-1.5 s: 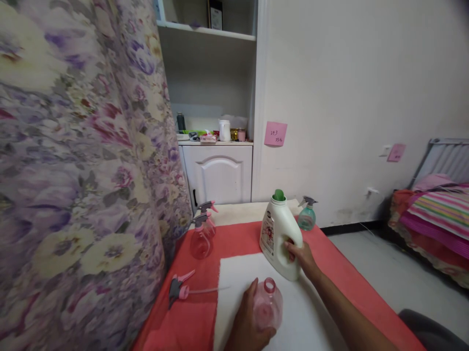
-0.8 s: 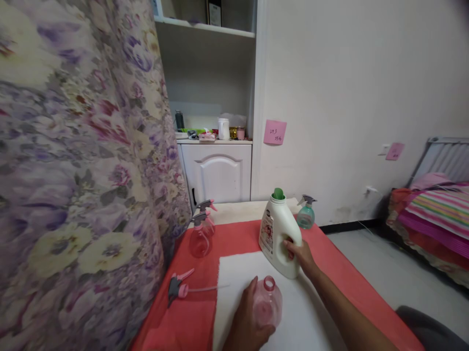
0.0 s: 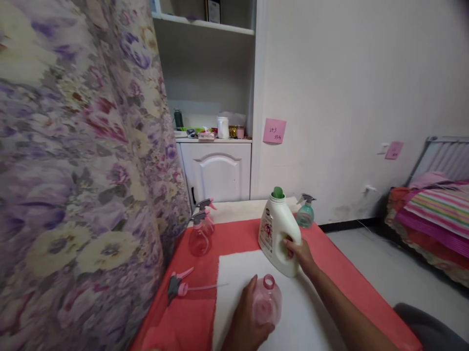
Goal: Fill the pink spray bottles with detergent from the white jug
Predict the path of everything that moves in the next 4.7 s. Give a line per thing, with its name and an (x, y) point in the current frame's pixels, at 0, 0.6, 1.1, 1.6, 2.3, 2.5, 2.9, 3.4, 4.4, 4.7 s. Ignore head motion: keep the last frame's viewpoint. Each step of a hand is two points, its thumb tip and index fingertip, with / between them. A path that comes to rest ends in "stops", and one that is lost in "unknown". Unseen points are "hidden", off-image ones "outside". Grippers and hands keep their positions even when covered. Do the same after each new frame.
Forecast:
right hand: (284, 237)/(286, 248) (284, 237)/(287, 249) (283, 239)/(289, 251) (284, 238)/(284, 243) (284, 238)/(288, 249) (284, 239)/(288, 249) (285, 237)/(288, 248) (284, 241)/(289, 250) (288, 234)/(292, 248) (289, 219)/(294, 238)

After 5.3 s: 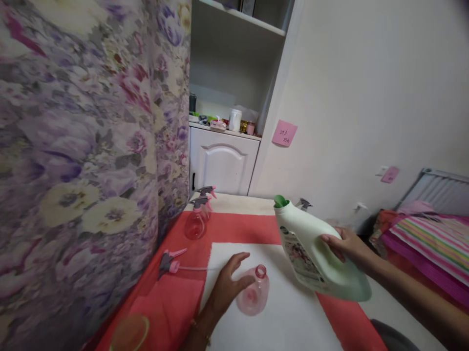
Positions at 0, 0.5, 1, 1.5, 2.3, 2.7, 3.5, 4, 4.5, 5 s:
white detergent jug: (317, 254) (339, 295) (338, 297) (338, 293) (341, 286) (342, 285) stops
left hand: (253, 279)/(250, 257) (269, 285)/(268, 263) (267, 277)/(266, 267) stops
right hand: (320, 236)/(333, 249) (335, 281)/(335, 279) (336, 292)/(339, 287) (335, 291)/(342, 284) (335, 286)/(346, 277) (335, 285)/(346, 275) (334, 284)/(341, 273) stops

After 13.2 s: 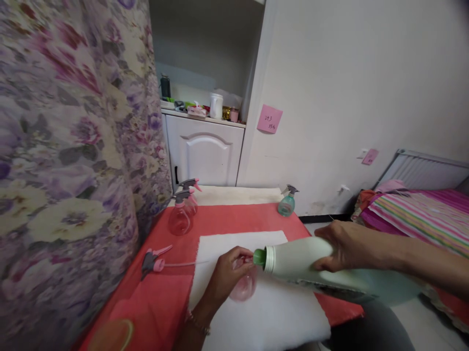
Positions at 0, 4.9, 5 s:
white detergent jug: (331, 268) (289, 219) (289, 219)
clear pink bottle: (243, 281) (270, 291) (271, 292)
pink and grey spray head with tube: (154, 262) (212, 269) (215, 267)
left hand: (253, 265)/(254, 260) (201, 278)/(199, 269) unknown
right hand: (318, 265)/(327, 255) (275, 310)/(277, 272) (276, 310)/(278, 272)

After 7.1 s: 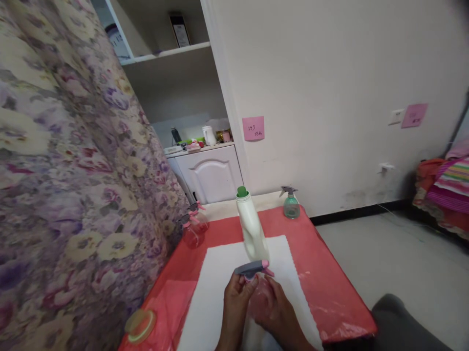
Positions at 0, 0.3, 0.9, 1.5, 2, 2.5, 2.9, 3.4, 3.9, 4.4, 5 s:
pink and grey spray head with tube: (254, 270) (250, 271) (253, 271) (253, 270) (254, 268) (248, 267) (251, 266) (253, 265) (241, 262) stops
left hand: (258, 278)/(255, 270) (257, 281)/(252, 274) (256, 279)/(254, 271) (258, 280)/(256, 273) (256, 277)/(254, 268) (255, 277)/(250, 271) (258, 278)/(253, 273) (260, 278)/(254, 273) (248, 274)/(246, 267) (247, 272)/(250, 264) (247, 276)/(251, 262)
right hand: (260, 312)/(264, 277) (261, 315)/(262, 280) (261, 314)/(260, 278) (260, 307)/(260, 278) (260, 307)/(262, 274) (262, 317)/(263, 278) (260, 310)/(263, 277) (259, 312)/(263, 277) (261, 319)/(266, 279) (266, 318)/(276, 286) unknown

